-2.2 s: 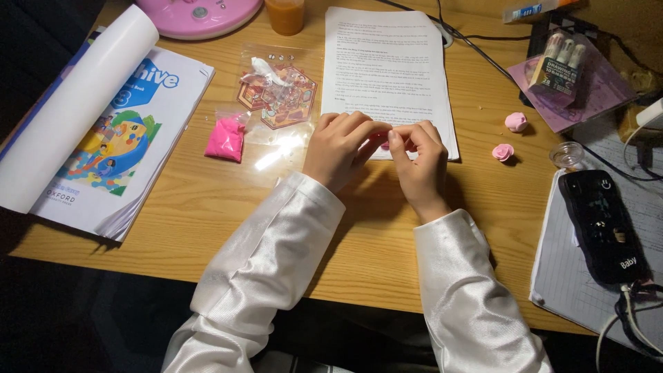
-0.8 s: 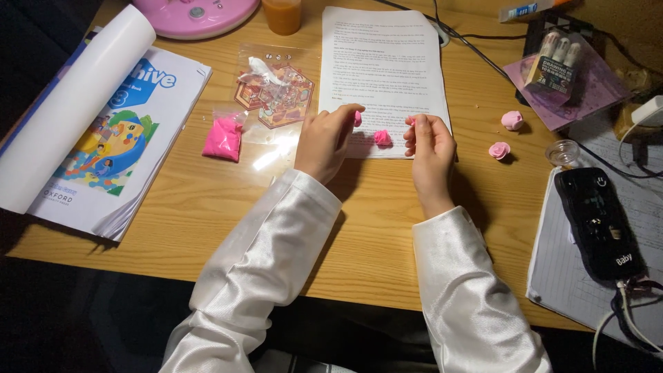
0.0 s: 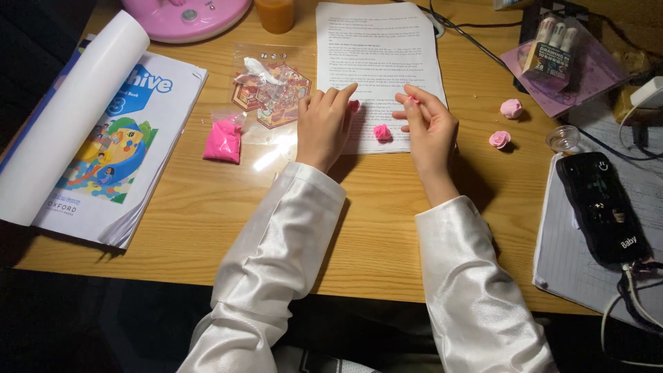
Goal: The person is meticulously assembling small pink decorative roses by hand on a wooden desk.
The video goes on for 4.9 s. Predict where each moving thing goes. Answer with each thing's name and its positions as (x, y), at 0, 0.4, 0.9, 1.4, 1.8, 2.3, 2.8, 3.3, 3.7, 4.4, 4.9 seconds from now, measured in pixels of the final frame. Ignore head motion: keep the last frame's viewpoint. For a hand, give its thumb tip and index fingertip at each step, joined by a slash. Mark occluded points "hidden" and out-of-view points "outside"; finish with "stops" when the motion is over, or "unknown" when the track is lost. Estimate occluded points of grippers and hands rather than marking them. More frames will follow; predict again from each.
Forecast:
small pink clay petal: (413, 102) hidden hidden hidden hidden hidden hidden hidden hidden (382, 120) (382, 119)
left hand: (351, 104)/(354, 88) (350, 114)/(357, 104) (351, 113)/(357, 99) (382, 97)/(393, 76) (384, 89)/(390, 60) (402, 102)/(402, 69) (361, 118)/(363, 96) (378, 133)/(379, 116) (375, 127)/(381, 118) (375, 127)/(375, 109) (374, 126)/(374, 116)
right hand: (407, 100)/(405, 87) (382, 108)/(398, 106) (416, 97)/(399, 121) (407, 94)/(392, 104) (415, 95)/(398, 129) (399, 98)/(401, 95) (399, 110)/(399, 110) (390, 113)/(379, 125) (391, 113)/(377, 129) (386, 117)/(382, 123) (385, 117)/(379, 121)

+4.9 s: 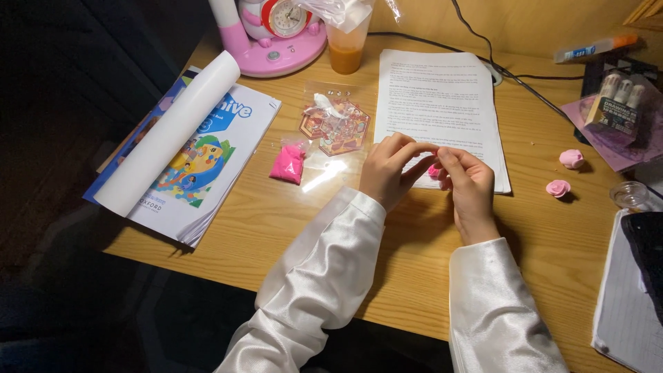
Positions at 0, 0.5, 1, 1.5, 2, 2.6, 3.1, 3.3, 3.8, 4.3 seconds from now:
left hand: (432, 157)/(434, 148) (436, 158)/(435, 148) (437, 151)/(437, 151) (437, 153)/(439, 153) (437, 155)/(438, 155) (441, 160)/(441, 160) (437, 156)/(439, 157) (435, 159)/(436, 165) (432, 156)/(437, 160) (432, 160)/(437, 157)

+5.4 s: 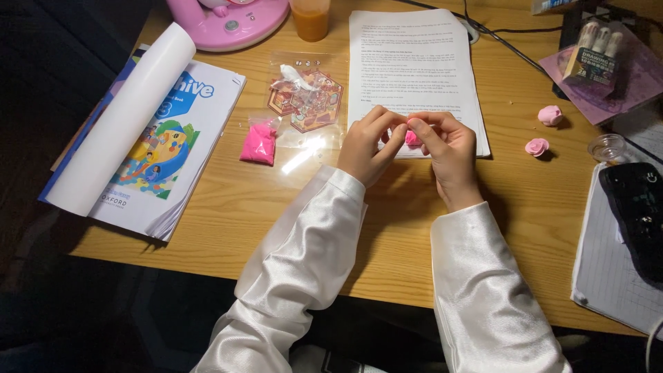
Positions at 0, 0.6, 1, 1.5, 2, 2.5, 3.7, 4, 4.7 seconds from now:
right hand: (409, 120)/(411, 117) (413, 120)/(413, 113) (408, 123)/(412, 116) (410, 118)/(412, 114) (420, 114)/(419, 116) (421, 113)/(418, 107) (411, 123)/(408, 107) (413, 123)/(418, 103) (415, 115)/(416, 114)

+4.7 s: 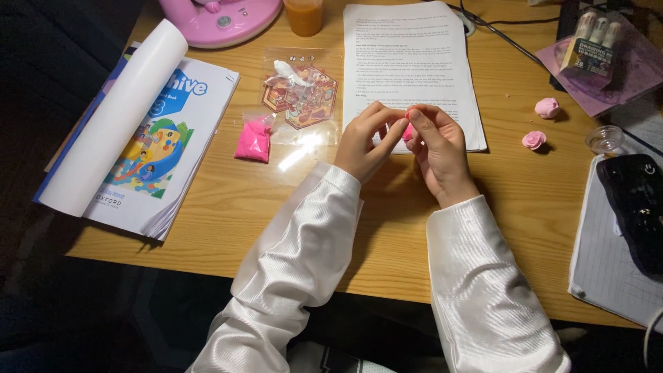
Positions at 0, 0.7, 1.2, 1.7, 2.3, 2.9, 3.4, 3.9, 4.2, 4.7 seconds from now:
small pink clay petal: (407, 114) (400, 118) (401, 115) (401, 115) (419, 108) (439, 101) (433, 105) (427, 108) (409, 113) (407, 112)
left hand: (404, 120)/(411, 116) (401, 123)/(402, 122) (398, 119)/(404, 122) (402, 122)/(406, 119) (397, 124)/(407, 121) (384, 114)/(398, 106) (391, 115)/(398, 111) (398, 119)/(406, 113) (408, 122)/(413, 112) (405, 115)/(412, 109)
right hand: (410, 110)/(412, 109) (403, 117)/(403, 115) (403, 117)/(405, 109) (401, 115)/(405, 112) (399, 114)/(405, 108) (446, 96)/(439, 98) (451, 95)/(443, 100) (430, 103)/(428, 102) (413, 108)/(410, 100) (411, 114)/(402, 108)

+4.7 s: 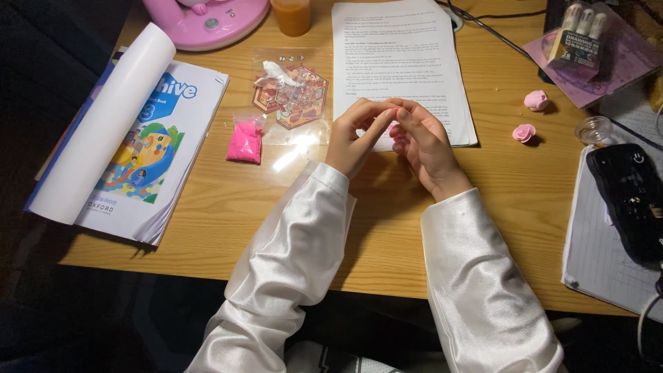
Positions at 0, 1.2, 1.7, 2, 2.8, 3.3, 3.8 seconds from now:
hot pink clay rose: (397, 130) (397, 130) (399, 127) (404, 111) (382, 98) (382, 98) (386, 93)
small pink clay petal: (396, 109) (422, 101) (410, 101) (423, 92) (407, 97) stops
left hand: (394, 112)/(400, 106) (394, 130)/(390, 112) (399, 142)/(397, 108) (392, 124)/(381, 92) (385, 107)/(365, 82) stops
right hand: (400, 110)/(391, 105) (417, 103)/(422, 98) (407, 134)/(412, 100) (408, 116)/(427, 88) (412, 102)/(409, 93) (402, 109)/(407, 92) (405, 106)/(410, 90)

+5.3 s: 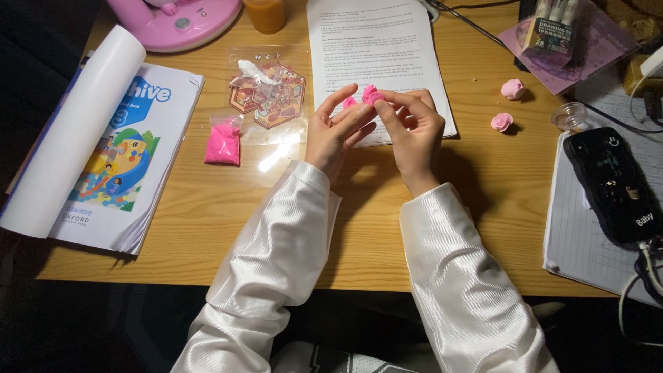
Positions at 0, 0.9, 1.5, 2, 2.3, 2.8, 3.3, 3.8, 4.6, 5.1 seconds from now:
hot pink clay rose: (370, 95) (372, 99) (369, 111) (369, 113) (376, 107) (370, 116) (370, 111) (371, 119) (363, 154) (372, 165)
left hand: (369, 108)/(355, 87) (360, 101)/(366, 93) (358, 103)/(367, 98) (354, 97)/(367, 97) (343, 94)/(354, 96) (367, 107)/(366, 99) (371, 109)/(368, 97) (349, 101)/(345, 89) (346, 121)/(348, 113) (356, 118)/(358, 113)
right hand: (373, 101)/(380, 88) (356, 109)/(369, 97) (353, 117)/(366, 102) (356, 120)/(368, 103) (362, 118)/(377, 106) (366, 126)/(370, 110) (368, 122)/(372, 107) (370, 131)/(374, 117) (370, 169)/(365, 148) (383, 129)/(383, 124)

